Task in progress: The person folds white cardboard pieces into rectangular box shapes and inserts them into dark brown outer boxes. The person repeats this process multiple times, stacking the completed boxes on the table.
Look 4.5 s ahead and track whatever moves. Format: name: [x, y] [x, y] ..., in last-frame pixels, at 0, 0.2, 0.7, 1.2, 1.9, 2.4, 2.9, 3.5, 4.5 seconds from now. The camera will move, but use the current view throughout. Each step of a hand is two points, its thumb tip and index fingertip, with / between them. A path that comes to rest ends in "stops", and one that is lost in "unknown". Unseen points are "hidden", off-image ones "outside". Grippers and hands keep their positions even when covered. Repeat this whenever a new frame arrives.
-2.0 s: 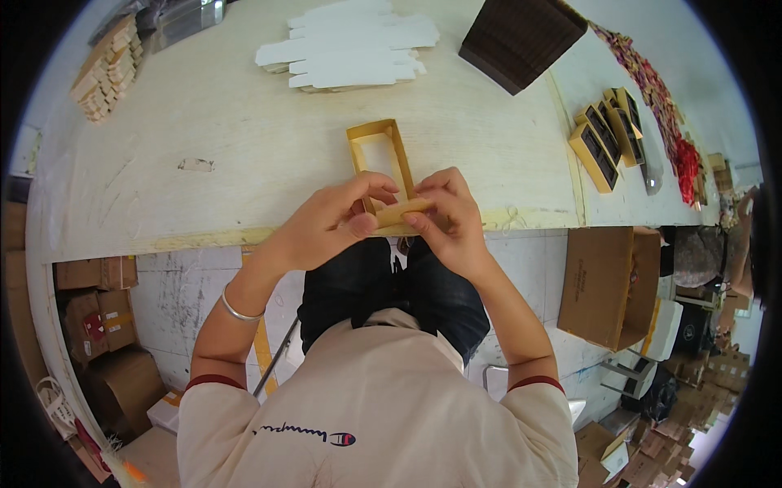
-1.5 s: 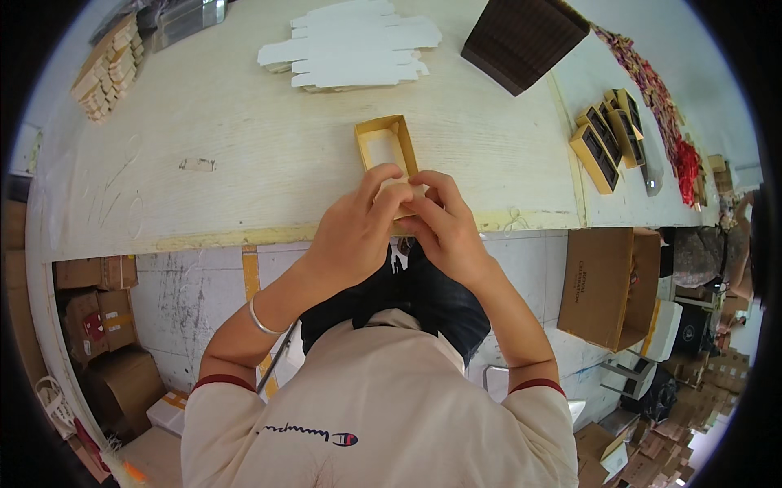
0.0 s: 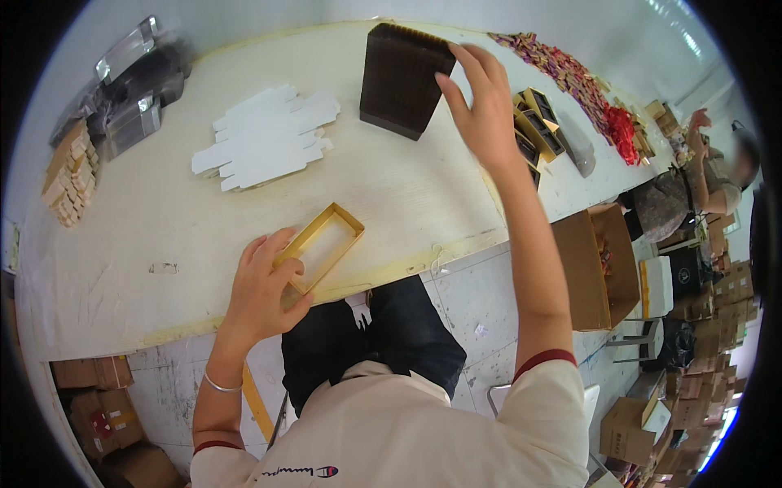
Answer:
gold cardboard box with white inside: [320, 248] [324, 240] [330, 253] [334, 262] [347, 267] [346, 265] [347, 255] [341, 261] [324, 248]
dark brown plastic tray: [413, 38] [411, 39] [372, 199] [331, 254] [356, 255] [345, 255] [343, 247] [339, 252] [323, 244]
left hand: [313, 296]/[296, 270] [310, 288]/[288, 246] [300, 290]/[291, 233] [318, 285]/[310, 221] [314, 290]/[320, 234] [320, 284]/[323, 234] [316, 275]/[336, 235] [295, 272]/[325, 242] [337, 283]/[340, 231]
right hand: [444, 73]/[448, 51] [435, 60]/[440, 61] [419, 204]/[407, 174] [350, 237]/[352, 224] [379, 230]/[378, 228] [374, 235]/[380, 233] [380, 254]/[361, 227] [392, 269]/[368, 245] [368, 287]/[347, 260]

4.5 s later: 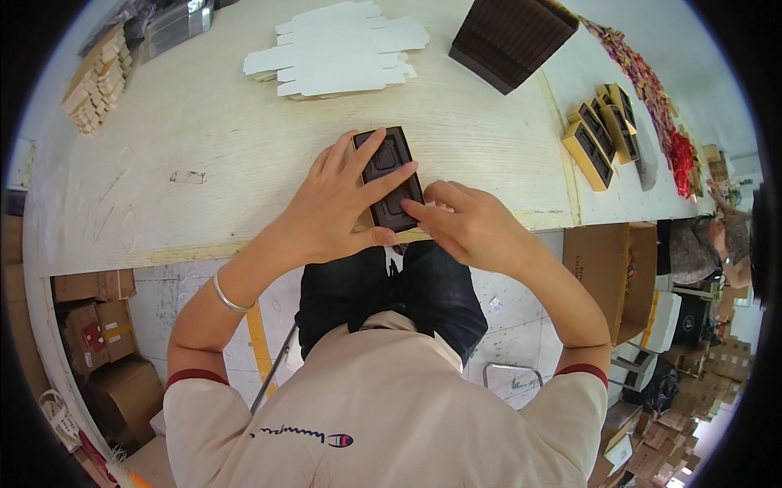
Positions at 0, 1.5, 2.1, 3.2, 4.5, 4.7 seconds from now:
gold cardboard box with white inside: [386, 183] [372, 186] [376, 200] [408, 363] [446, 258] [546, 181]
dark brown plastic tray: [390, 178] [378, 181] [379, 215] [413, 382] [451, 264] [552, 181]
left hand: [391, 226]/[409, 168] [374, 215]/[381, 158] [380, 224]/[361, 198] [408, 400]/[413, 342] [434, 256]/[450, 200] [429, 188]/[419, 129]
right hand: [426, 238]/[411, 203] [421, 212]/[431, 188] [412, 230]/[435, 206] [434, 410]/[447, 402] [472, 273]/[483, 230] [575, 187]/[564, 176]

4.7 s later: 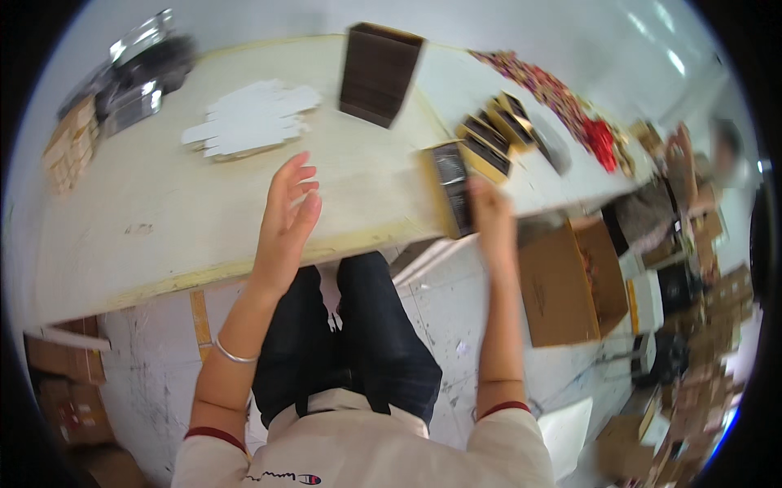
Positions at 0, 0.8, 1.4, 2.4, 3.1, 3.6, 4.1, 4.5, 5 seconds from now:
gold cardboard box with white inside: [448, 190] [491, 122] stops
dark brown plastic tray: [455, 188] [496, 118] stops
gold cardboard box with white inside: [252, 116] [252, 117] [275, 215] [283, 206] [295, 199] [301, 217] [300, 244] stops
left hand: [312, 191]/[307, 157] [257, 148]/[253, 146] [300, 268]/[297, 256] [277, 256]/[268, 240] [288, 257]/[286, 222] [292, 256]/[289, 252] [275, 236]/[277, 220] [297, 211]/[301, 208] [298, 224]/[302, 223]
right hand: [472, 181]/[464, 180] [341, 152]/[340, 134] [338, 228]/[326, 188] [346, 252]/[338, 233] [333, 242]/[326, 218] [327, 255]/[322, 242] [329, 270]/[307, 220] [343, 289]/[333, 268] [329, 272]/[320, 258]

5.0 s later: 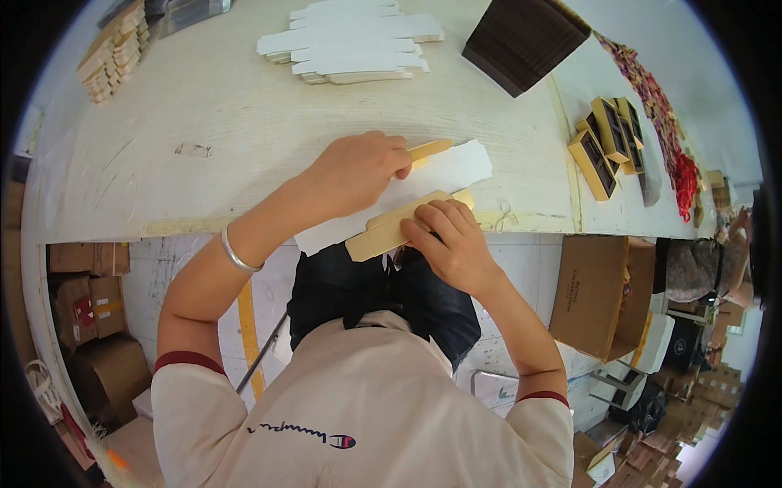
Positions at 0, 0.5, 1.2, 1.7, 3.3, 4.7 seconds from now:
gold cardboard box with white inside: [391, 199] [400, 188] [406, 196] [408, 176] [391, 161] [396, 156]
left hand: [388, 178]/[393, 178] [377, 221]/[376, 196] [357, 268]/[387, 211] [406, 238]/[391, 222] [383, 213]/[389, 192] [389, 207]/[386, 199]
right hand: [411, 241]/[407, 227] [421, 199]/[427, 191] [414, 266]/[421, 228] [407, 238]/[411, 224] [416, 228]/[412, 198] [414, 235]/[408, 214]

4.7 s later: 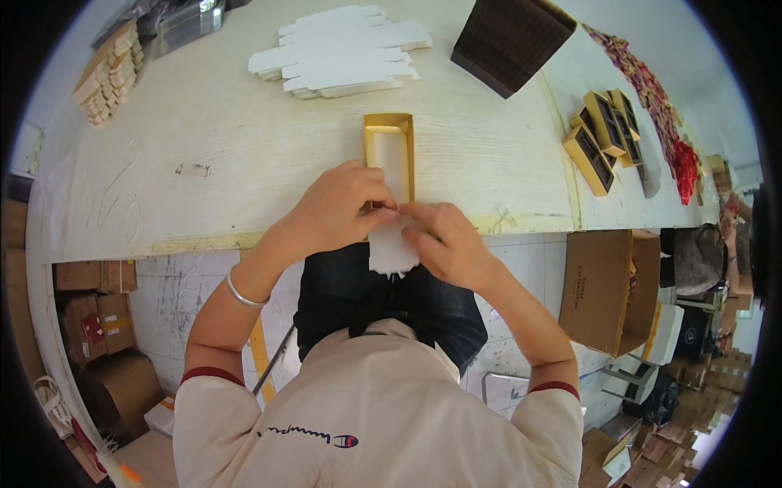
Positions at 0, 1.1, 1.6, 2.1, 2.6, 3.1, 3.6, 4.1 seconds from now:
gold cardboard box with white inside: [390, 166] [390, 178] [402, 170] [407, 168] [414, 181] [396, 185] [391, 181] [398, 181]
dark brown plastic tray: hidden [537, 2] outside [478, 96] [435, 178] [401, 179] [394, 174] [401, 174]
left hand: [387, 217]/[383, 210] [375, 229]/[392, 180] [373, 200]/[383, 131] [365, 202]/[379, 139] [373, 205]/[394, 144] [398, 228]/[410, 147] [407, 227]/[421, 153] [393, 203]/[415, 150]
right hand: [413, 243]/[405, 223] [416, 218]/[406, 209] [549, 30]/[552, 26] [536, 71]/[517, 71] [441, 160]/[459, 157] [439, 221]/[433, 196] [441, 218]/[428, 191] [425, 219]/[422, 180]

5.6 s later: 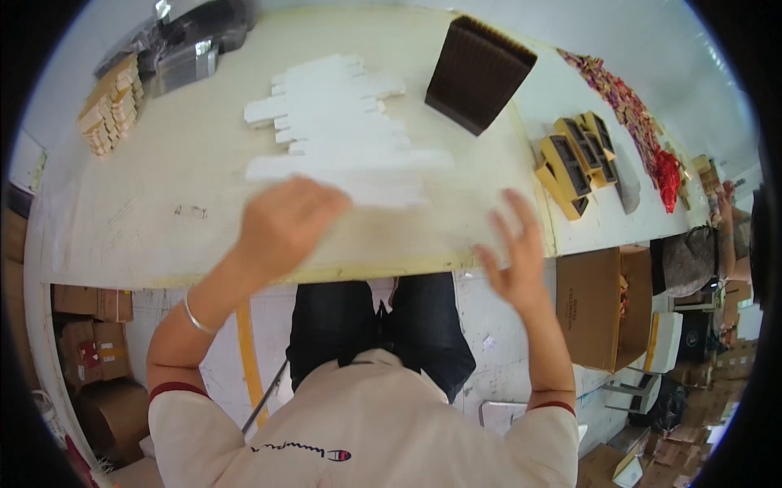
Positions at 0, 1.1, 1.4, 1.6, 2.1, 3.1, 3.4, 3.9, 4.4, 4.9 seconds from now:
white and gold cardboard box blank: [348, 165] [356, 219] [358, 230] [361, 225] [356, 248] [368, 243] [383, 228] [378, 231] [376, 221] [382, 219]
left hand: [324, 202]/[338, 195] [350, 281]/[350, 261] [348, 282]/[346, 270] [352, 253]/[346, 227] [332, 219]/[349, 203] [346, 268]/[341, 252] [373, 253]/[369, 237] [349, 279]/[355, 263] [382, 275]/[375, 265] [383, 275]/[375, 249]
right hand: [481, 240]/[492, 208] [385, 282]/[382, 263] [387, 276]/[380, 265] [380, 250]/[373, 230] [417, 291]/[397, 267] [399, 252]/[404, 239] [388, 263]/[381, 242] [397, 275]/[394, 262] stops

